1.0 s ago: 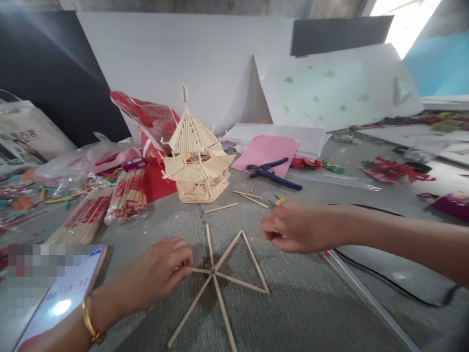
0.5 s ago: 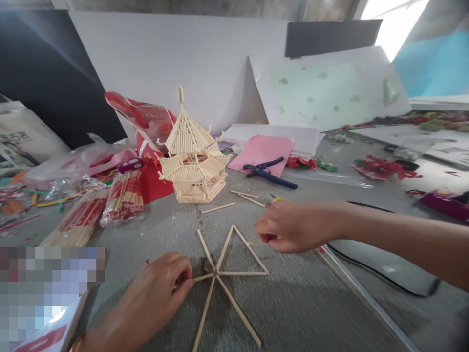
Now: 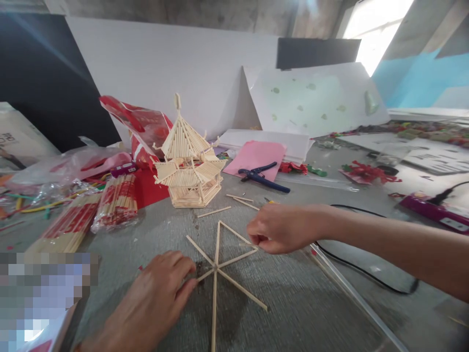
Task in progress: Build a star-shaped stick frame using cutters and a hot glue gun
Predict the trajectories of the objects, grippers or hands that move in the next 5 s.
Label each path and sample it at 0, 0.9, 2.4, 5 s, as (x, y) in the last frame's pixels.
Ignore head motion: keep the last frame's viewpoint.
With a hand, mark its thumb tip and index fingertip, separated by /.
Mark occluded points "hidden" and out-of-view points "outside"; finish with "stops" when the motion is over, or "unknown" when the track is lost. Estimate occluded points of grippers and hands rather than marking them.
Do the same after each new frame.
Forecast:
yellow hot glue gun: (275, 205) (275, 205) (275, 205) (307, 200)
short wooden stick: (248, 243) (226, 256) (231, 244) (206, 237)
left hand: (192, 277)/(193, 282) (218, 248)/(220, 254) (227, 254)/(223, 266) (211, 248)/(206, 247)
right hand: (265, 243)/(263, 249) (244, 254)/(238, 257) (245, 249)/(243, 253) (304, 218)/(300, 211)

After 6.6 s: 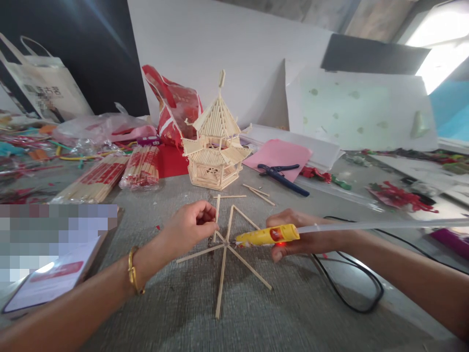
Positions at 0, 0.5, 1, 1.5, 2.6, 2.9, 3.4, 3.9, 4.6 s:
yellow hot glue gun: (270, 235) (271, 235) (275, 236) (279, 236) (282, 236) (285, 235) (294, 237) (297, 235) (308, 235)
left hand: (219, 226)/(216, 221) (219, 228)/(217, 224) (219, 227)/(216, 225) (220, 226)/(214, 225) (219, 228)/(213, 229) stops
right hand: (273, 259)/(286, 246) (274, 258)/(288, 246) (279, 261)/(293, 246) (283, 259)/(297, 248) (287, 262)/(297, 248) (289, 259)/(302, 249) (294, 258)/(307, 250) (298, 255)/(310, 249) (309, 256)/(320, 251)

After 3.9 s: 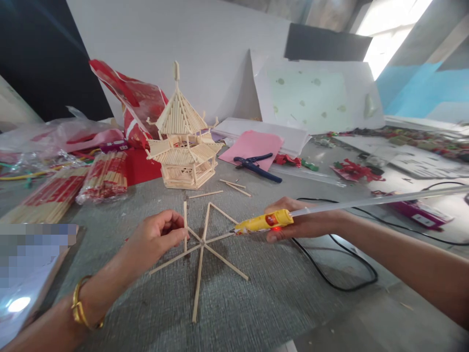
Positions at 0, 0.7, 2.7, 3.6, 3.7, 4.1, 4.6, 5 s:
yellow hot glue gun: (267, 222) (277, 220) hidden (289, 202) stops
short wooden stick: (185, 226) (185, 226) (233, 227) (232, 229) (232, 229) (233, 230) hidden hidden
left hand: (189, 230)/(184, 232) (189, 228)/(184, 233) (221, 228)/(223, 237) stops
right hand: (268, 241)/(279, 233) (278, 240)/(289, 233) unknown

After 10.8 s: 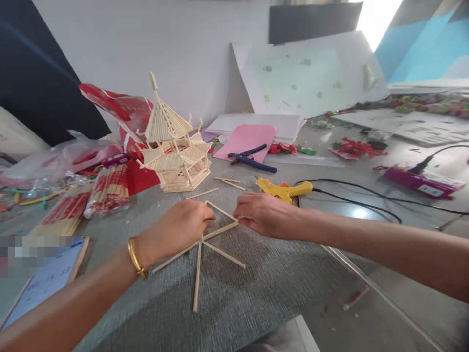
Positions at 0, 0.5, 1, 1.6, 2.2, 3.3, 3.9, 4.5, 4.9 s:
thin wooden stick: (233, 185) (233, 185) (230, 186) (228, 258) (229, 261) hidden (215, 249) (239, 254) (241, 245)
left hand: (214, 222)/(212, 231) (185, 186)/(184, 192) (179, 196)/(173, 201) (197, 223)/(200, 228) (190, 231)/(195, 235) (183, 224)/(187, 227) (181, 234)/(179, 239) (196, 216)/(198, 225) (191, 227)/(186, 232)
right hand: (242, 222)/(242, 226) (245, 165)/(240, 170) (238, 189)/(240, 189) (231, 251)/(233, 255) (230, 258)/(235, 261) (227, 260)/(234, 260) (234, 255)/(240, 256) (265, 259)/(267, 263) (264, 245)/(271, 253)

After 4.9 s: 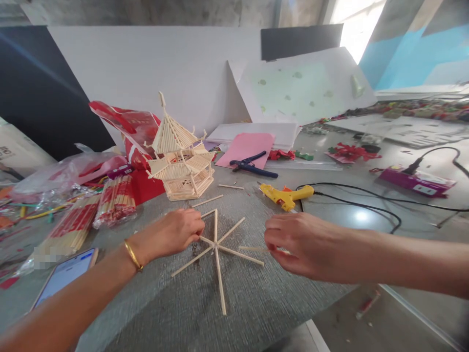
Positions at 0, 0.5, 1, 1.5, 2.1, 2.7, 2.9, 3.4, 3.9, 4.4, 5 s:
thin wooden stick: (252, 248) (245, 228) (240, 214) (236, 204) (245, 201) (246, 201) (246, 201) (246, 201) (246, 201) hidden hidden
long wooden stick: (207, 200) (207, 200) (207, 200) (209, 200) (235, 222) (235, 227) (236, 228) (235, 203) (214, 195) (210, 203) (206, 206)
left hand: (200, 234)/(195, 240) (200, 230)/(197, 235) (194, 213)/(194, 217) (204, 201)/(205, 203) (228, 227)/(227, 232) (229, 229)/(230, 235) (229, 230)/(230, 235) (229, 210)/(227, 214) (213, 201)/(207, 204) (207, 208)/(204, 212) (205, 211)/(199, 215)
right hand: (274, 248)/(280, 256) (241, 223)/(243, 226) (239, 225)/(240, 228) (247, 196)/(250, 201) (259, 195)/(262, 196) (263, 198)/(268, 198) (265, 195)/(269, 196) (265, 184)/(269, 189) (242, 190)/(241, 193) (239, 226)/(240, 228) (240, 222)/(238, 228)

